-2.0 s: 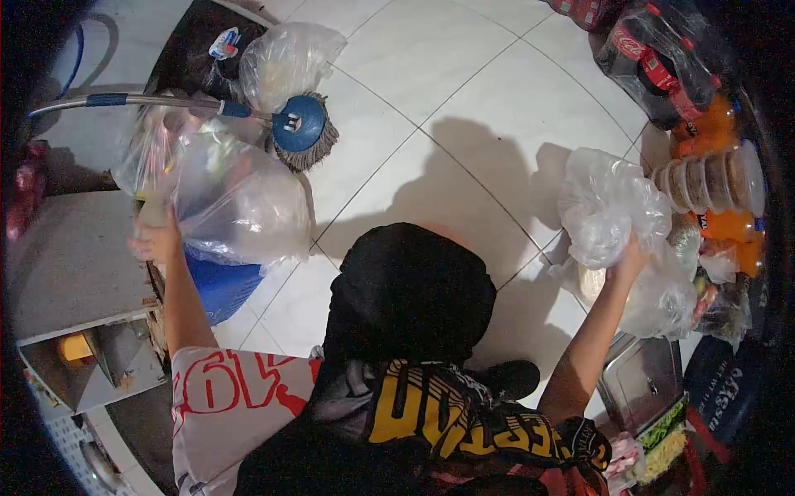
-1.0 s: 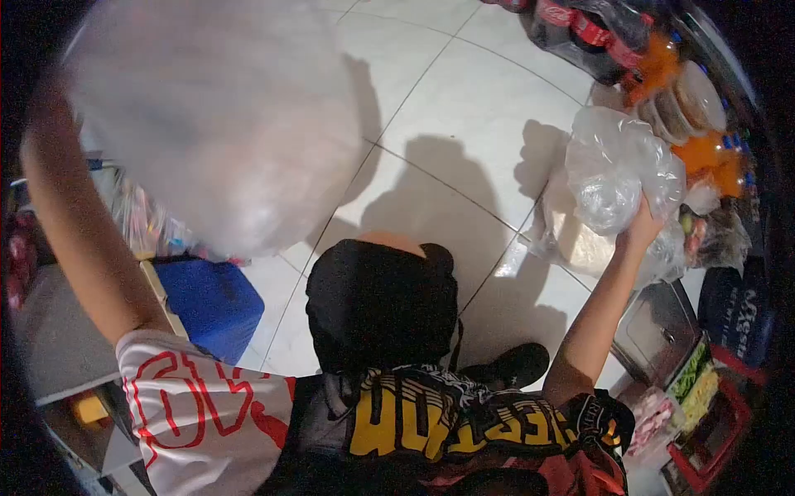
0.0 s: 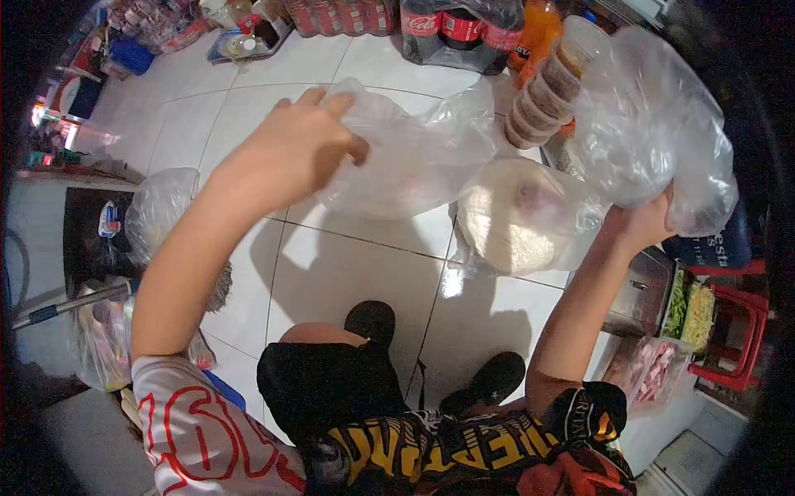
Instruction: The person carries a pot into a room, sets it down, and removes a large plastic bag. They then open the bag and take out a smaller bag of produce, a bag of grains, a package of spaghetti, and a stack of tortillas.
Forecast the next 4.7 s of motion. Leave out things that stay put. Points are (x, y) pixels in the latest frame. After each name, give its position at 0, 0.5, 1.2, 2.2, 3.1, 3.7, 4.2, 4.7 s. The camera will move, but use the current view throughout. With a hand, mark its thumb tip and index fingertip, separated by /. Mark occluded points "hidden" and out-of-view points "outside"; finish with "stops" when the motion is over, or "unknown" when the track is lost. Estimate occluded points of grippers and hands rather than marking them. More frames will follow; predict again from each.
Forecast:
large translucent bag stuffed with plastic: (397, 155) (367, 146) (370, 129) (349, 133) (420, 145) (371, 77) (384, 60) (384, 61)
crumpled bunch of clear plastic bags: (652, 130) (432, 26) (592, 74) (380, 187) hidden hidden hidden hidden
clear plastic grocery bag: (528, 217) (528, 217) (528, 217) (528, 217) (528, 217) (528, 217) (528, 217) (593, 232)
left hand: (340, 160)/(362, 141) (362, 63)/(383, 21) (323, 37)/(361, 9) outside (367, 158)/(380, 142) outside/(332, 6) (373, 16)/(354, 15) (522, 142)/(532, 112)
right hand: (659, 167)/(677, 158) (446, 82)/(477, 57) (558, 93)/(549, 85) (387, 190)/(391, 188) (433, 181)/(432, 133) (673, 260)/(670, 256) (611, 229)/(630, 227) (541, 248)/(548, 240)

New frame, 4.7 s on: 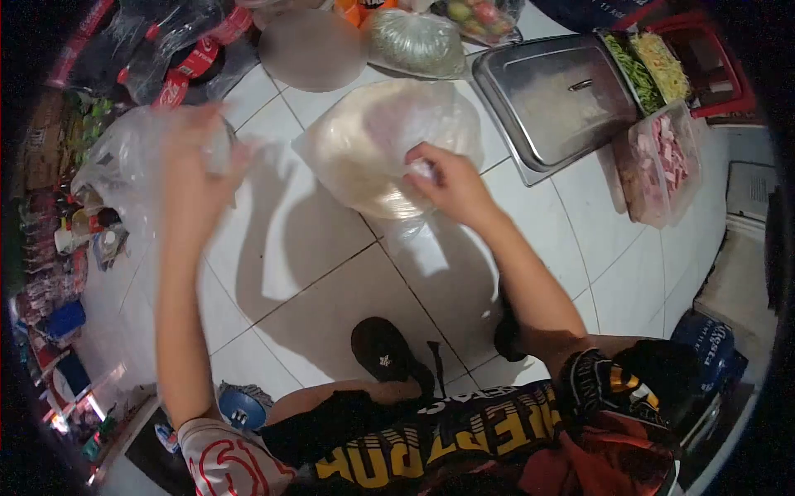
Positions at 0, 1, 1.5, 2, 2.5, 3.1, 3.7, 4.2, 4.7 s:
clear plastic grocery bag: (395, 149) (403, 148) (403, 148) (402, 139) (404, 137) (380, 182) (384, 173) (382, 179) (365, 189)
small bag of purple and yellow produce: (395, 124) (395, 124) (395, 124) (395, 124) (395, 124) (373, 224) (557, 54) outside (417, 21)
round stack of tortillas in clear plastic: (373, 155) (373, 155) (373, 155) (373, 155) (373, 155) (376, 182) (351, 204) (346, 200) (333, 212)
left hand: (248, 143)/(229, 104) (340, 131)/(353, 99) (328, 126)/(332, 95) (294, 132)/(294, 132) (308, 144)/(313, 152) (286, 236)/(291, 249) (291, 201)/(274, 191) (372, 229)/(354, 187) (358, 220)/(326, 180)
right hand: (413, 179)/(414, 163) (433, 161)/(442, 164) (466, 166)/(481, 154) (433, 119)/(435, 88) (389, 164)/(392, 123) (385, 242)/(377, 213) (571, 56)/(562, 58) (412, 20)/outside (485, 89)/(484, 85)

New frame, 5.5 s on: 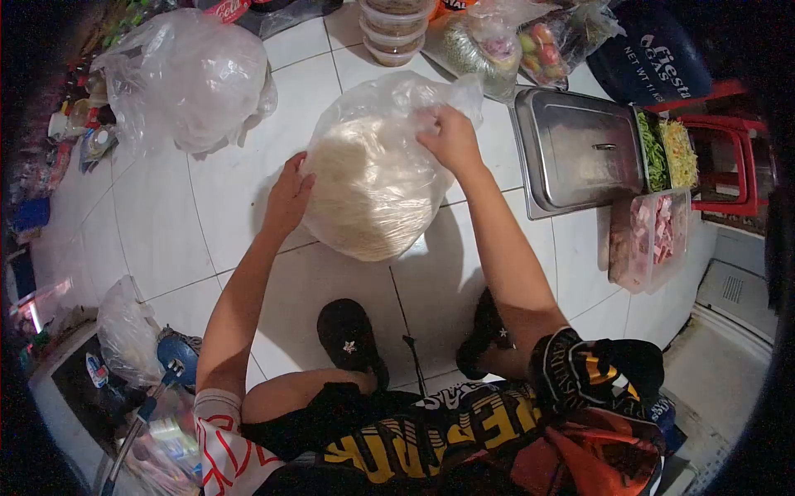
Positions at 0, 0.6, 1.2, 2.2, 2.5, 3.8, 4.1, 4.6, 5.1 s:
clear plastic grocery bag: (383, 161) (376, 173) (369, 189) (406, 162) (414, 161) (288, 183) (297, 182) (293, 191) (154, 227)
round stack of tortillas in clear plastic: (370, 188) (363, 190) (367, 203) (587, 78) (621, 154) (468, 237) stops
yellow and red spaghetti package: hidden hidden (368, 177) (368, 177) (368, 177) (268, 201) (269, 197) (273, 200) (360, 163)
left hand: (314, 178)/(301, 154) (293, 187)/(294, 173) (292, 212)/(296, 206) (304, 168)/(289, 147) (388, 141)/(374, 99) (203, 220)/(188, 218) (203, 219)/(221, 210) (200, 210)/(219, 196) unknown
right hand: (423, 125)/(426, 114) (393, 150)/(403, 126) (389, 190)/(372, 155) (644, 83)/(651, 72) (684, 181)/(687, 173) (357, 130)/(347, 132) (330, 148)/(335, 131) (345, 158)/(341, 153) (415, 147)/(423, 145)

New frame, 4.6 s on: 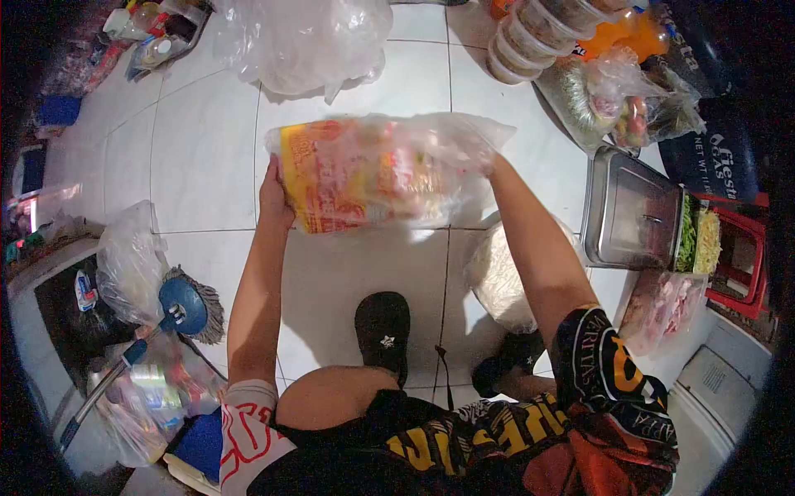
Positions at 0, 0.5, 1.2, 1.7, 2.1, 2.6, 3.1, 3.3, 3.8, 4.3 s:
large translucent bag stuffed with plastic: (311, 43) (311, 43) (311, 43) (311, 43) (311, 43) (311, 43) (311, 43) (311, 43) (311, 43) (368, 1)
clear plastic grocery bag: (385, 171) (246, 160) (292, 211) (355, 255) (415, 195) (447, 147) (493, 149) (492, 161) (493, 191) (548, 153)
yellow and red spaghetti package: (363, 174) (457, 166) (472, 127) (439, 52) (451, 44) stops
right hand: (444, 156)/(438, 148) (513, 170)/(516, 169) (522, 170)/(529, 167) (476, 82)/(472, 79) (436, 210)/(417, 178) (456, 168)/(447, 155) (546, 184)/(530, 137) (491, 224)/(486, 127) (495, 204)/(502, 163) (545, 167)/(569, 142)

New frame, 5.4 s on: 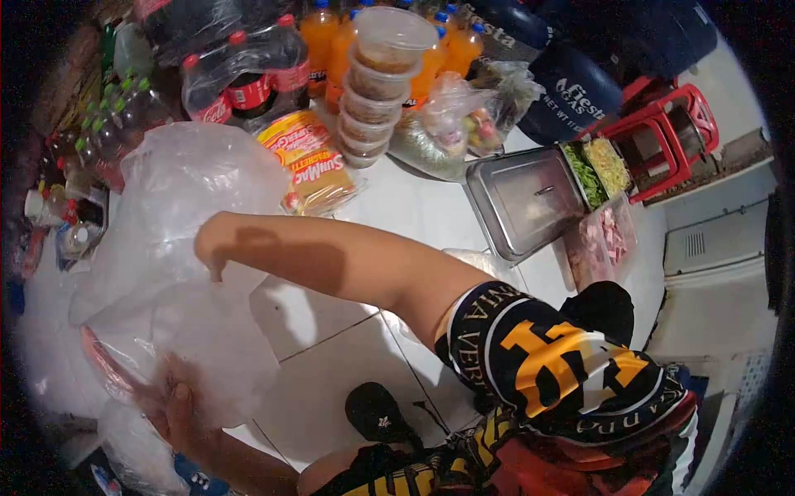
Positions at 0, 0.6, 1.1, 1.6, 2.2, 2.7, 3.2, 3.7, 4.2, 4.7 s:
large translucent bag stuffed with plastic: (186, 260) (219, 259) (258, 275) (159, 305) (153, 460) (154, 453) (193, 454) stops
round stack of tortillas in clear plastic: (472, 267) (472, 267) (472, 267) (472, 267) (472, 267) (472, 267) (461, 301) (464, 293) (412, 306) (394, 310)
left hand: (180, 386)/(134, 354) (222, 400)/(139, 335) (223, 217)/(193, 226) (51, 280)/(54, 271) (116, 478)/(107, 479) (140, 481)/(128, 484) (308, 293)/(317, 252) (434, 298)/(442, 248) (349, 279)/(346, 273) (340, 277)/(302, 272)
right hand: (222, 289)/(226, 271) (235, 188)/(234, 173) (263, 270)/(244, 243) (486, 173)/(475, 169) (481, 175)/(474, 175) (481, 175)/(474, 171) (481, 265)/(490, 252) (461, 268)/(473, 263) (417, 262)/(419, 239) (423, 254)/(424, 238)

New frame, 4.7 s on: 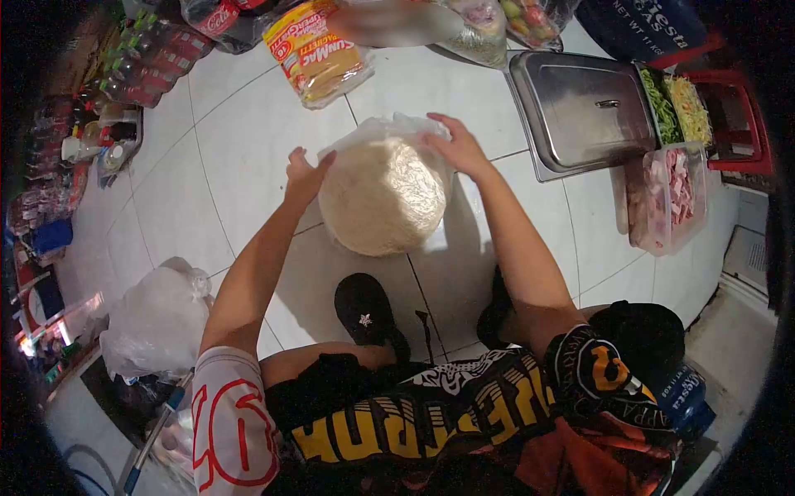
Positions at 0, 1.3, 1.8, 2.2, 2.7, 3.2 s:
round stack of tortillas in clear plastic: (383, 195) (376, 190) (377, 191) (376, 190) (365, 138) (333, 112)
left hand: (331, 155)/(299, 151) (329, 124)/(330, 118) (326, 197)/(290, 160) (324, 208)/(319, 204) (279, 147)/(288, 175) (163, 77)/(184, 78)
right hand: (424, 134)/(431, 118) (449, 106)/(449, 107) (424, 189)/(453, 177) (425, 181)/(427, 177) (454, 85)/(456, 101) outside

